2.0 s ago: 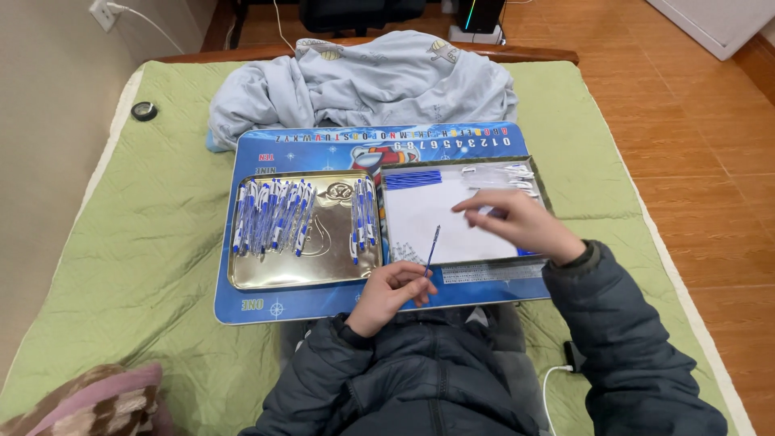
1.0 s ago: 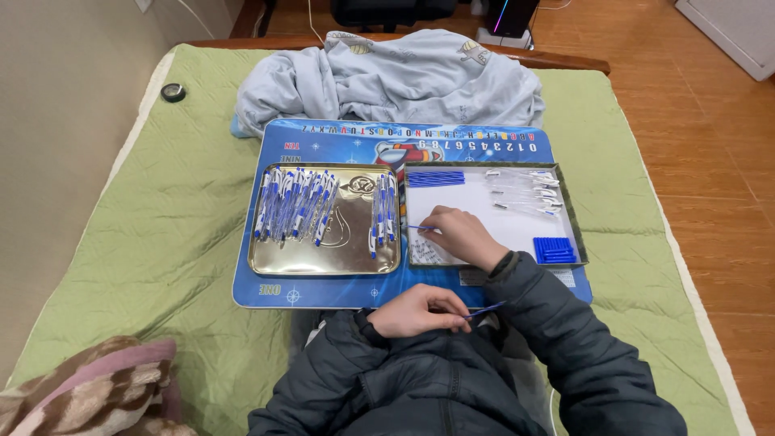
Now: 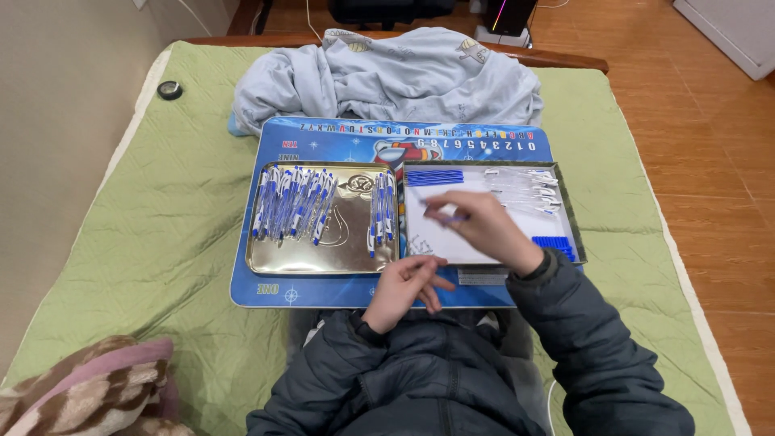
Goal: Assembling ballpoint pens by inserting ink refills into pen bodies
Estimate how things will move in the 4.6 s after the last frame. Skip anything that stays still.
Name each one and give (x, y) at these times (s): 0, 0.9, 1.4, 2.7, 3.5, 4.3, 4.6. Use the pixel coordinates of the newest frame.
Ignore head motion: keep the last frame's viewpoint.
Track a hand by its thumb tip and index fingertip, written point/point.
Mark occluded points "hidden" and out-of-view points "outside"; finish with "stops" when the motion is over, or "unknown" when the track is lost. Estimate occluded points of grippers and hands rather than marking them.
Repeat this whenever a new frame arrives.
blue ink refill: (441, 220) (431, 179) hidden hidden hidden hidden hidden
thin blue rod tool: (446, 218) (451, 201) (454, 193) (481, 261) (454, 278) (461, 240) (472, 250)
clear pen barrel with white clip: (371, 229) (371, 229) (371, 217) (406, 253) (410, 243) (427, 254) (429, 262)
blue pen plunger: (372, 253) (372, 253) hidden (398, 224) (387, 230) (427, 247) (441, 253)
left hand: (433, 263)/(446, 262) (435, 267)/(444, 276) (368, 244)/(366, 229) (403, 240)/(405, 225) (407, 246)/(397, 228) (435, 265)/(419, 252) (440, 270)/(427, 257)
right hand: (432, 220)/(420, 202) (436, 184)/(440, 177) (455, 198)/(455, 190) (450, 244)/(441, 231) (425, 257)/(416, 245) (448, 251)/(432, 238) (444, 253)/(440, 244)

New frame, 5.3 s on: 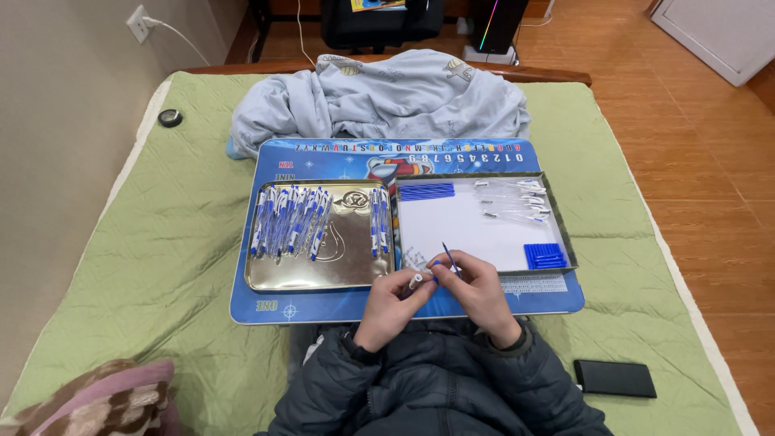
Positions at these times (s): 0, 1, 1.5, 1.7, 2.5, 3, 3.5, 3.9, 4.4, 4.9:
thin blue rod tool: (451, 259) (531, 175) (525, 233) (531, 239) (445, 294) (515, 236) (503, 215) (554, 160) (555, 163) (529, 185)
clear pen barrel with white clip: (418, 280) (395, 273) (395, 273) (395, 273) (396, 285) (456, 263) (479, 212) (524, 152) (533, 182) (509, 187)
blue pen plunger: (435, 263) (518, 199) (534, 246) (542, 250) hidden hidden hidden hidden hidden hidden
blue ink refill: hidden hidden hidden hidden hidden (460, 262) (450, 261) (450, 253) (447, 248) (449, 246)
left hand: (436, 284)/(435, 279) (416, 267)/(420, 257) (416, 267)/(418, 257) (414, 266)/(419, 258) (374, 264)/(401, 252) (421, 278)/(431, 276) (439, 283)/(440, 279) stops
right hand: (436, 267)/(431, 263) (515, 193)/(515, 185) (536, 246)/(530, 239) (542, 256)/(536, 248) (436, 301)/(427, 302) (494, 251)/(484, 242) (474, 226)/(468, 209) (529, 170)/(526, 159) (539, 171)/(522, 165) (522, 197)/(523, 190)

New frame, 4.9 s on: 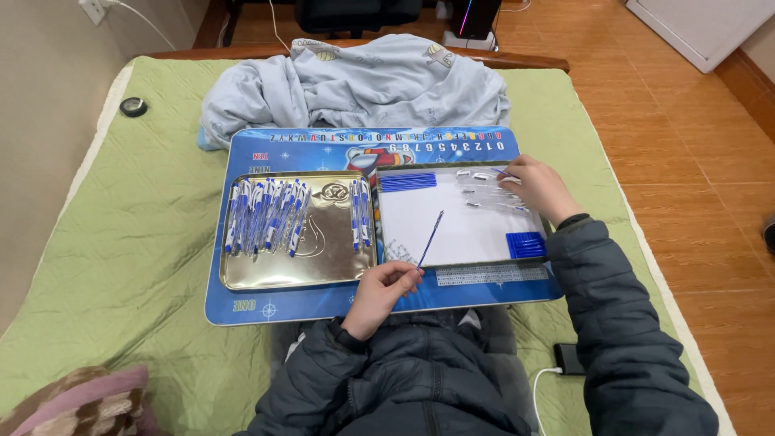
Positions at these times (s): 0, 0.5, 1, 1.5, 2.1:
thin blue rod tool: (509, 174) (485, 180) (460, 182) (410, 215) (402, 221)
clear pen barrel with white clip: (489, 177) (474, 173) stops
blue ink refill: (430, 239) (433, 238) (443, 251) (476, 310) (382, 229)
small metal spring: (440, 216) (444, 215) (456, 230) (404, 233) hidden
left hand: (416, 273)/(420, 272) (418, 274)/(421, 271) (424, 284)/(426, 282) (442, 326)/(445, 321) (391, 255)/(400, 255)
right hand: (502, 186)/(503, 180) (469, 185)/(462, 183) (440, 189)/(434, 192) (401, 237)/(402, 230) (381, 232)/(368, 227)

